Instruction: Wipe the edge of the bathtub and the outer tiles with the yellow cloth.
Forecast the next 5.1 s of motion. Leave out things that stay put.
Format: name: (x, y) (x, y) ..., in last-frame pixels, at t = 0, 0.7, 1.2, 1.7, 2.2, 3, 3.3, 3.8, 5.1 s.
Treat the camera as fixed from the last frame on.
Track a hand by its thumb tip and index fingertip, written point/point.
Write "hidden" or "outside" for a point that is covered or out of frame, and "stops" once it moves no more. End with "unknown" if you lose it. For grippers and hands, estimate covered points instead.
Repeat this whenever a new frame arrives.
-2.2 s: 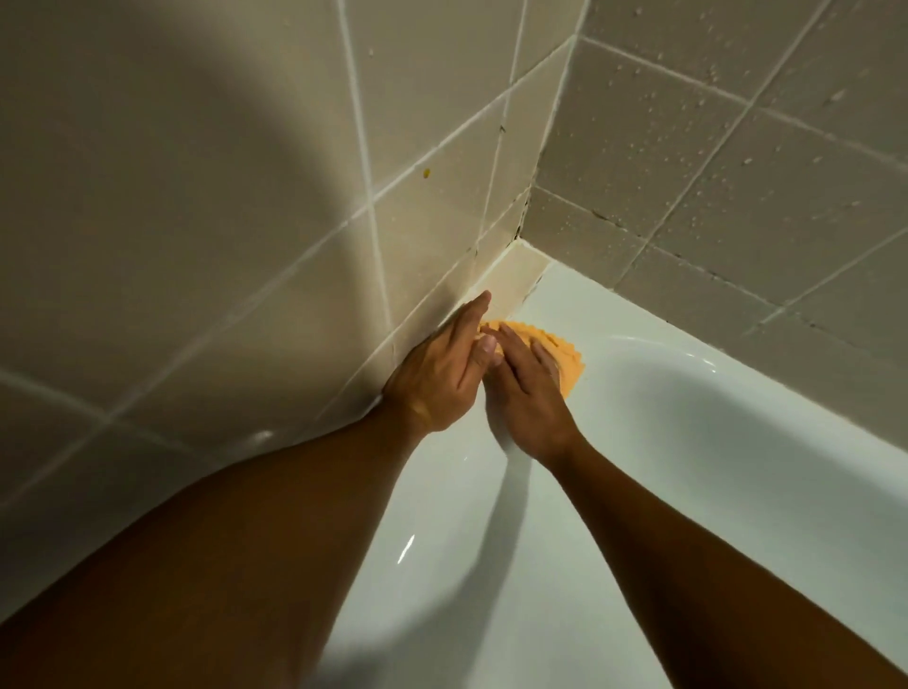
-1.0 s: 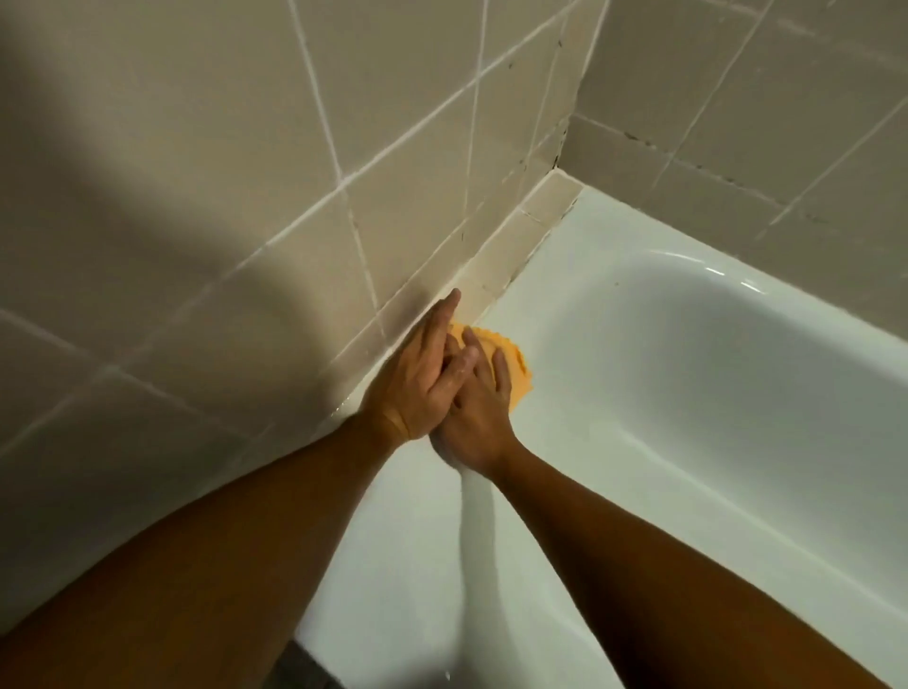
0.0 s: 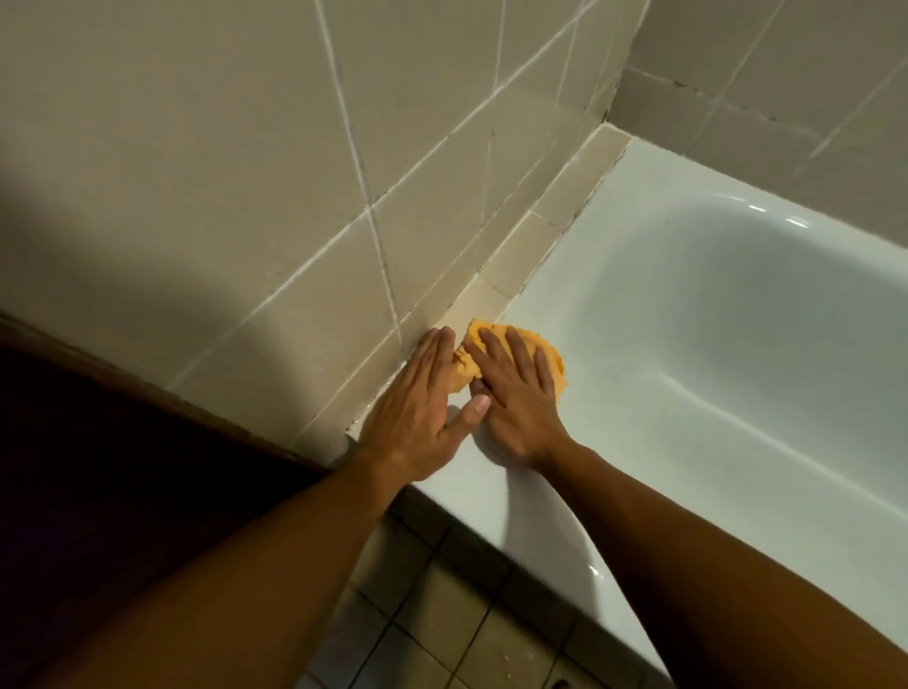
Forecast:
yellow cloth: (508, 357) (499, 449) (589, 585) (559, 521) (524, 419) (645, 607) (746, 676) outside outside
left hand: (481, 396)/(448, 328) (460, 408)/(440, 356) (537, 538)/(502, 444) (544, 513)/(506, 421) (528, 462)/(506, 395) (540, 467)/(497, 413) (650, 574)/(583, 501) outside outside
right hand: (472, 378)/(467, 336) (442, 479)/(439, 420) (533, 618)/(523, 541) (526, 523)/(531, 465) (522, 437)/(532, 400) (614, 633)/(599, 563) outside/(677, 616) outside outside

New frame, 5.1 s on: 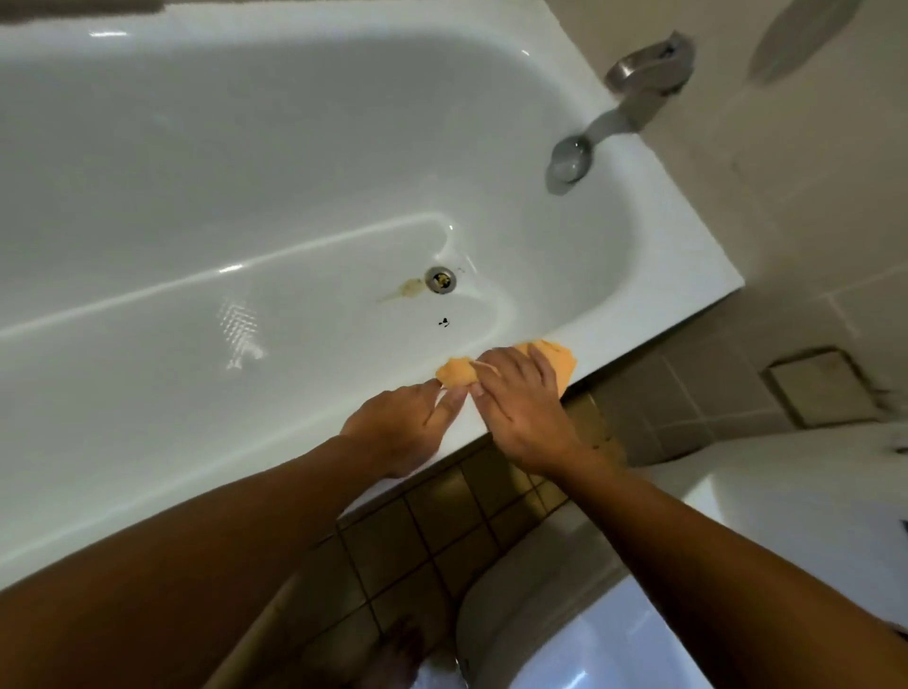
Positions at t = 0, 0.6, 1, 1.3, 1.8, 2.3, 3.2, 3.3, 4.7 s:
yellow cloth: (514, 367) (679, 261) (682, 250) (656, 267) (635, 277) (560, 319) (271, 456) (109, 536) outside
left hand: (466, 387)/(449, 400) (646, 303)/(603, 321) (660, 269)/(625, 303) (639, 262)/(607, 308) (565, 287)/(554, 310) (449, 333)/(445, 379) outside outside outside
right hand: (482, 385)/(474, 374) (656, 267)/(653, 244) (662, 261)/(650, 243) (626, 283)/(612, 289) (600, 288)/(597, 311) (529, 329)/(530, 347) (228, 474)/(252, 474) (64, 556)/(91, 558) outside

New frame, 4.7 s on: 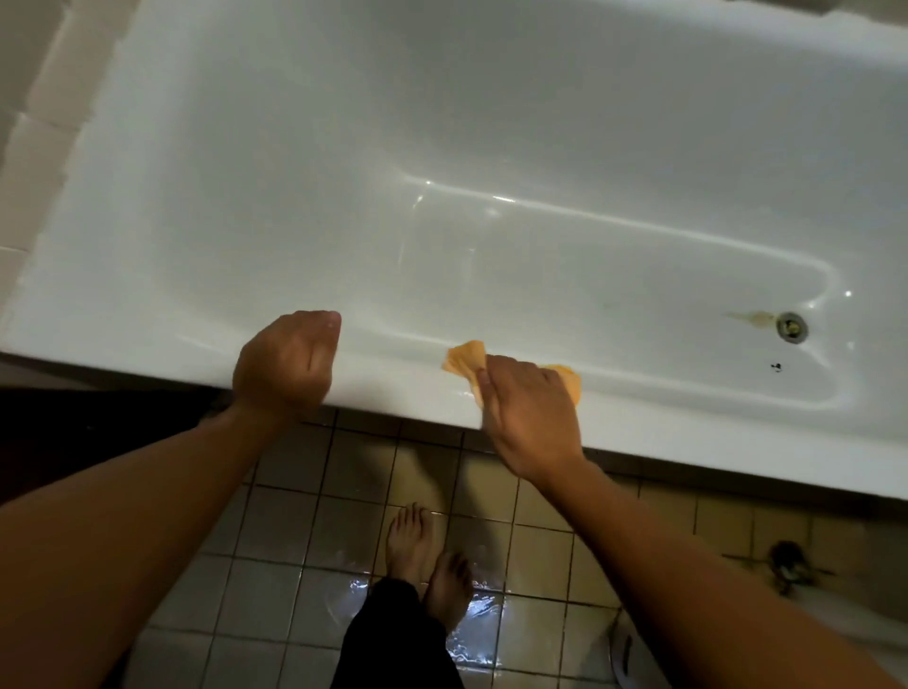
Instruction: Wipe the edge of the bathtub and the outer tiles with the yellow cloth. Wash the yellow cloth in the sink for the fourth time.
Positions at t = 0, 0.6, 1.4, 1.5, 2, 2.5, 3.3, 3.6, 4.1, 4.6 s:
yellow cloth: (508, 374) (477, 379) (189, 310) (193, 314) (321, 351) (266, 354) (278, 429) outside hidden hidden
left hand: (324, 323)/(327, 338) (301, 312)/(309, 294) (67, 321)/(74, 278) (53, 323)/(61, 280) (120, 331)/(142, 306) (107, 356)/(83, 317) (204, 427)/(235, 415) outside/(320, 664) unknown
right hand: (488, 378)/(484, 381) (440, 377)/(445, 370) (140, 325)/(155, 282) (154, 334)/(160, 292) (287, 360)/(306, 344) (229, 375)/(223, 328) (245, 454)/(228, 426) outside unknown

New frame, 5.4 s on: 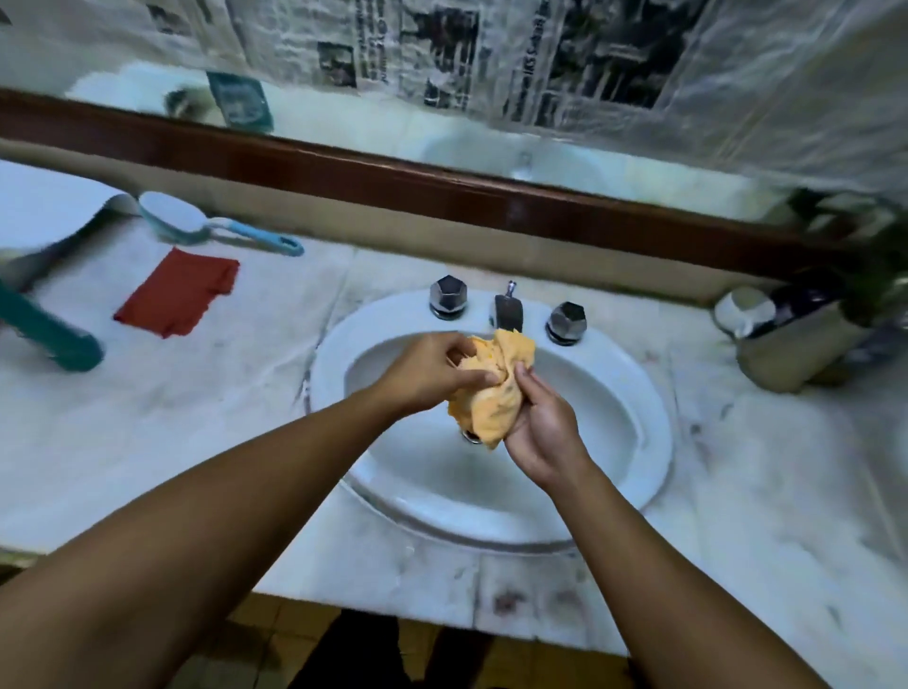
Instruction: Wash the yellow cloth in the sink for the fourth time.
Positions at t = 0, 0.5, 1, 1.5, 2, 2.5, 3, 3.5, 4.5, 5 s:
yellow cloth: (491, 385) (493, 372) (506, 390) (500, 407) (480, 388) (496, 405) (500, 397) (514, 398) (506, 410) (503, 416)
left hand: (495, 383)/(475, 365) (488, 365)/(479, 369) (505, 382)/(507, 373) (509, 367)/(513, 376) (472, 344)/(477, 369) (495, 371)/(506, 376) (487, 360)/(492, 378) (503, 368)/(522, 396) (501, 362)/(498, 377) (496, 407)/(505, 389)
right hand: (514, 370)/(492, 361) (563, 315)/(594, 316) (555, 338)/(554, 311) (499, 393)/(497, 387) (481, 351)/(481, 374) (495, 398)/(493, 395) (505, 370)/(495, 370) (511, 370)/(507, 352) (502, 357)/(476, 378) (500, 370)/(489, 378)

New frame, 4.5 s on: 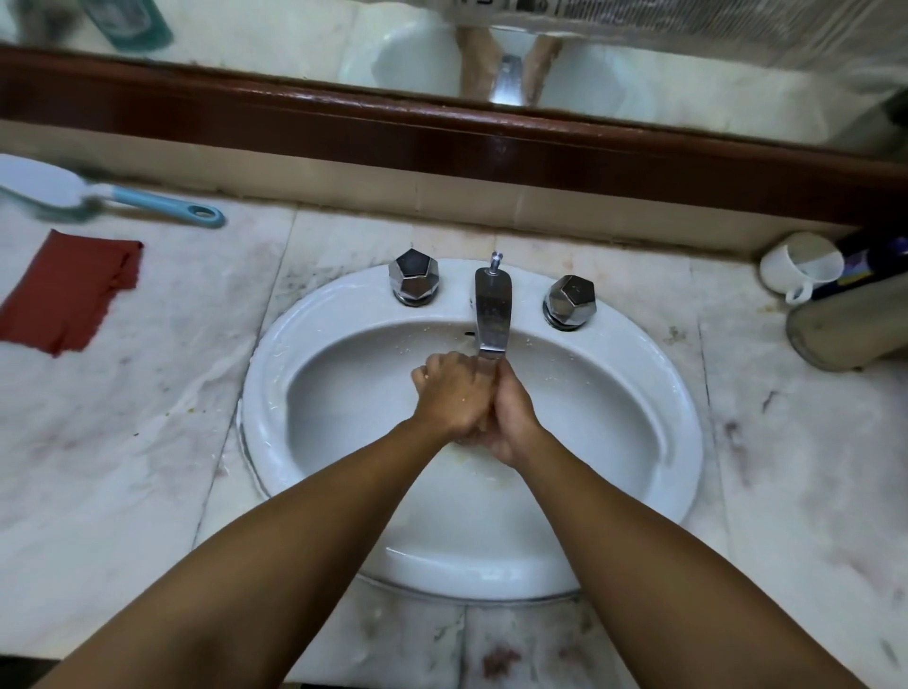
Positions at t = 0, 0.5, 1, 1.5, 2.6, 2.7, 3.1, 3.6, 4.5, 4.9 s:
yellow cloth: (496, 419) (492, 424) (492, 394) (496, 386) (491, 387) (493, 396) (489, 392) (495, 386) (506, 375) (496, 405)
left hand: (487, 360)/(485, 375) (484, 413)/(494, 388) (486, 412)/(483, 384) (485, 382)/(479, 380) (494, 384)/(489, 386) (492, 367)/(491, 384) (452, 405)/(481, 369) (474, 392)/(475, 376) (515, 396)/(506, 382) (503, 432)/(491, 424)
right hand: (488, 353)/(457, 378) (486, 366)/(473, 378) (488, 383)/(489, 384) (500, 393)/(499, 385) (494, 385)/(498, 388) (485, 384)/(480, 384) (480, 406)/(487, 397) (467, 401)/(470, 400) (551, 306)/(573, 271) (545, 336)/(562, 309)

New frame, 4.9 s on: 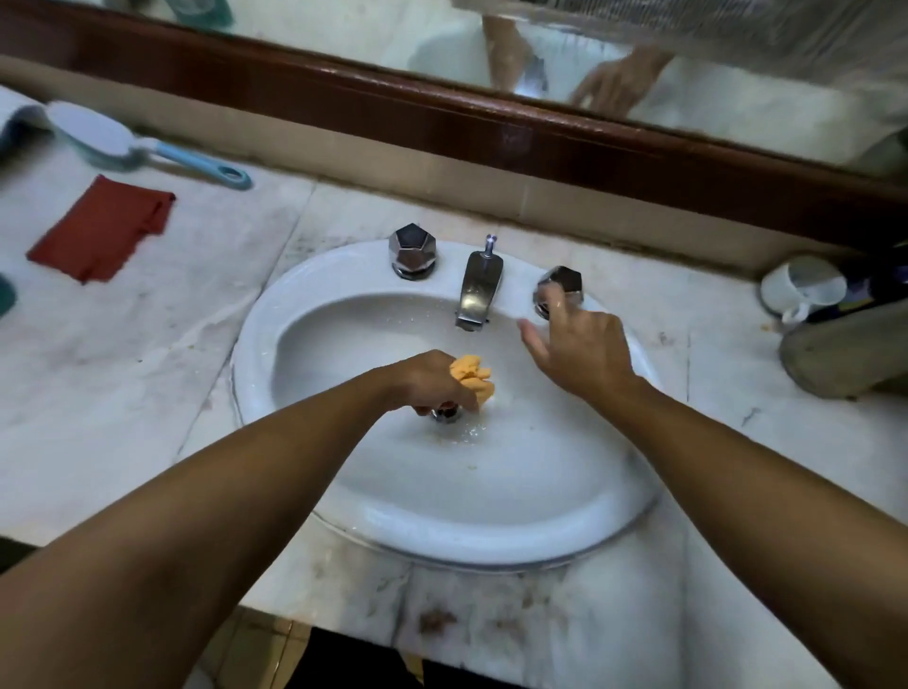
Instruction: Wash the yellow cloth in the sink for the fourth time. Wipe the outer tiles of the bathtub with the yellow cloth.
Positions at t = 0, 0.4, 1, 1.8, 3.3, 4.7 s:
yellow cloth: (471, 379) (470, 409) (430, 396) (360, 374) hidden outside
left hand: (474, 406)/(463, 396) (459, 450)/(460, 452) (428, 402)/(428, 395) (363, 398)/(368, 371) unknown
right hand: (525, 318)/(546, 295) (462, 424)/(479, 401) (460, 422)/(469, 429) (370, 387)/(380, 375) unknown

